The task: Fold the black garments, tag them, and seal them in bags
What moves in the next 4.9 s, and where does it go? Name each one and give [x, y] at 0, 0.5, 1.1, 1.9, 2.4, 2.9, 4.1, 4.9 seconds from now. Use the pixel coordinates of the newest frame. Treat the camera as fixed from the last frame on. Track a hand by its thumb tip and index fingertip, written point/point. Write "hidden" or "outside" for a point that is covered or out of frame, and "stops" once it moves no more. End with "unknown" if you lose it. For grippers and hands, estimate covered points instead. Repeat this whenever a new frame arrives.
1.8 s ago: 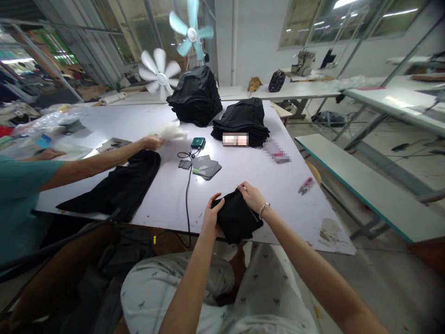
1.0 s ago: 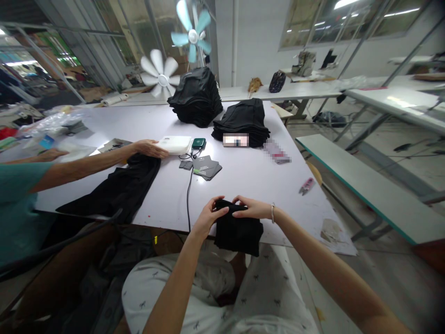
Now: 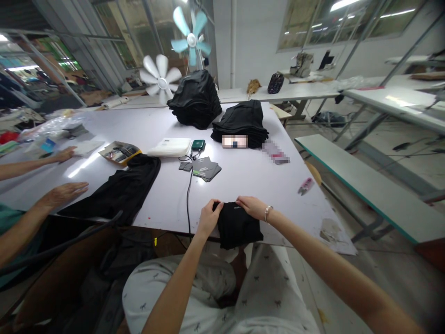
left hand: [222, 203]/[222, 204] [221, 203]/[221, 208] [223, 214]/[221, 210] [222, 204]/[223, 205] [238, 228]/[234, 210] [223, 203]/[220, 207] [230, 208]/[231, 206] [231, 202]/[233, 202]
right hand: [237, 202]/[238, 206] [227, 221]/[224, 205] [228, 218]/[225, 204] [227, 204]/[231, 204] [230, 200]/[232, 200] [244, 201]/[240, 192] [227, 197]/[228, 198] [227, 196]/[230, 200]

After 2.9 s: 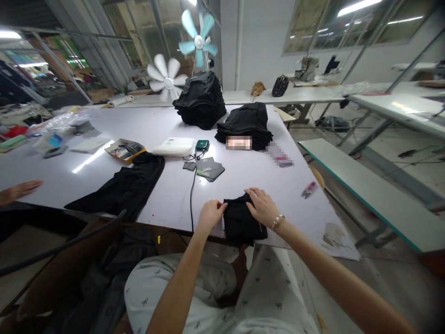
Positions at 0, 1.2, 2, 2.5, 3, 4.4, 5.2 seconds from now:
folded black garment: [243, 220] [246, 224] [247, 225] [248, 224] [248, 226] [246, 219] [237, 211]
left hand: [226, 203]/[223, 208] [233, 208]/[234, 207] [234, 203]/[236, 203] [235, 206]/[235, 205] [234, 209]/[230, 206] [243, 237]/[236, 216] [233, 250]/[231, 229]
right hand: [247, 202]/[244, 193] [230, 198]/[231, 199] [230, 197]/[233, 201] [231, 193]/[232, 199] [229, 200]/[228, 202] [229, 205]/[227, 195] [213, 190]/[213, 187]

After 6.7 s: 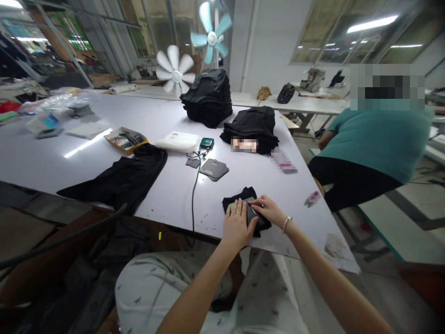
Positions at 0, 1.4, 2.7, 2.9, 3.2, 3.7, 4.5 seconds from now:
small dark tag: hidden [213, 168] [252, 211] [250, 210] [250, 211] stops
left hand: [255, 219]/[246, 203] [254, 219]/[244, 202] [260, 236]/[248, 207] [258, 235]/[247, 207] [259, 239]/[246, 207] [262, 242]/[246, 208] [183, 180]/[181, 179]
right hand: [253, 206]/[250, 204] [215, 165]/[218, 168] [249, 209]/[253, 205] [248, 209]/[251, 203] [249, 209]/[248, 207] [248, 209]/[245, 200] [251, 212]/[250, 203]

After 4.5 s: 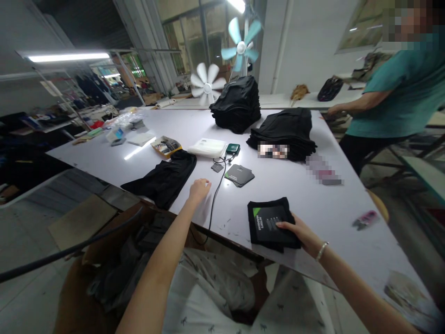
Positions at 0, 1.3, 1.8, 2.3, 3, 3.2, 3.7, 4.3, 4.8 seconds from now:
small dark tag: [273, 224] hidden [275, 233] [275, 229] stops
stack of frosted plastic bags: [207, 148] [208, 145] [204, 130] [177, 166] [191, 192] [193, 194] [193, 195] [206, 197] [206, 197]
single frosted plastic bag: hidden hidden hidden hidden hidden hidden hidden [194, 198] [184, 200]
left hand: [209, 183]/[208, 182] [208, 150]/[213, 146] [204, 130]/[208, 123] [180, 157]/[180, 148] [212, 194]/[208, 184] [216, 194]/[207, 187] [199, 191]/[198, 193] [183, 195]/[182, 193] [178, 208]/[181, 200]

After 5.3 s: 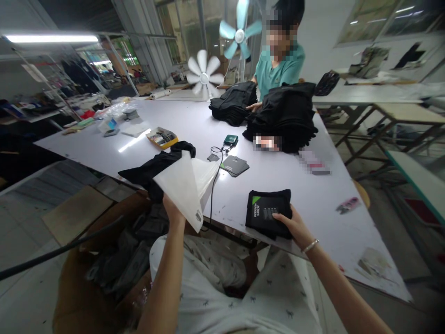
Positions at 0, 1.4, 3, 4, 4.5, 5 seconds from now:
folded black garment: [269, 212] [294, 230] [260, 264] [251, 264] [268, 268] [294, 247]
black card with green corner: [265, 212] [290, 239] [255, 272] [246, 269] [261, 274] [286, 250]
small dark tag: [270, 213] [297, 240] [259, 266] [251, 265] [270, 272] [293, 252]
single frosted plastic bag: [181, 188] [241, 200] [233, 208] [221, 195] [240, 199] [237, 205]
left hand: [188, 182]/[190, 181] [246, 212]/[248, 216] [217, 214]/[219, 223] [214, 202]/[214, 205] [242, 217]/[241, 219] [250, 219]/[245, 218]
right hand: [275, 212]/[277, 203] [305, 240]/[295, 216] [269, 270]/[249, 235] [260, 271]/[244, 242] [281, 279]/[268, 242] [302, 250]/[299, 234]

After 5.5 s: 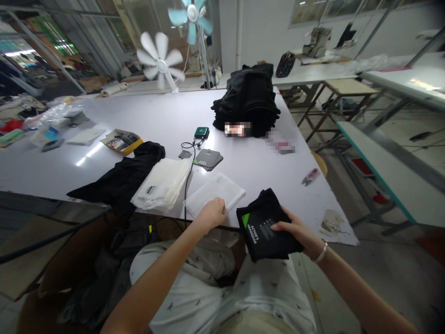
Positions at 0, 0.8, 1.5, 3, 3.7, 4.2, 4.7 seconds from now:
folded black garment: [268, 225] [251, 212] [246, 208] [238, 212] [235, 212] [233, 213] [226, 237]
black card with green corner: [260, 229] [244, 208] [240, 210] [231, 215] [227, 214] [226, 217] [219, 240]
small dark tag: [267, 229] [250, 206] [243, 208] [235, 213] [231, 213] hidden hidden
single frosted plastic bag: [215, 199] [212, 209] [215, 211] [207, 203] [208, 208] [218, 227] [215, 241]
left hand: [222, 213]/[225, 212] [227, 213]/[225, 213] [228, 207]/[226, 208] [226, 196]/[225, 186] [216, 232]/[219, 245] [220, 213]/[224, 222] [232, 199]/[233, 205]
right hand: [274, 226]/[267, 209] [255, 208]/[251, 199] [248, 208]/[248, 196] [238, 214]/[241, 201] [235, 213]/[238, 201] [236, 216]/[236, 201] [229, 246]/[223, 221]

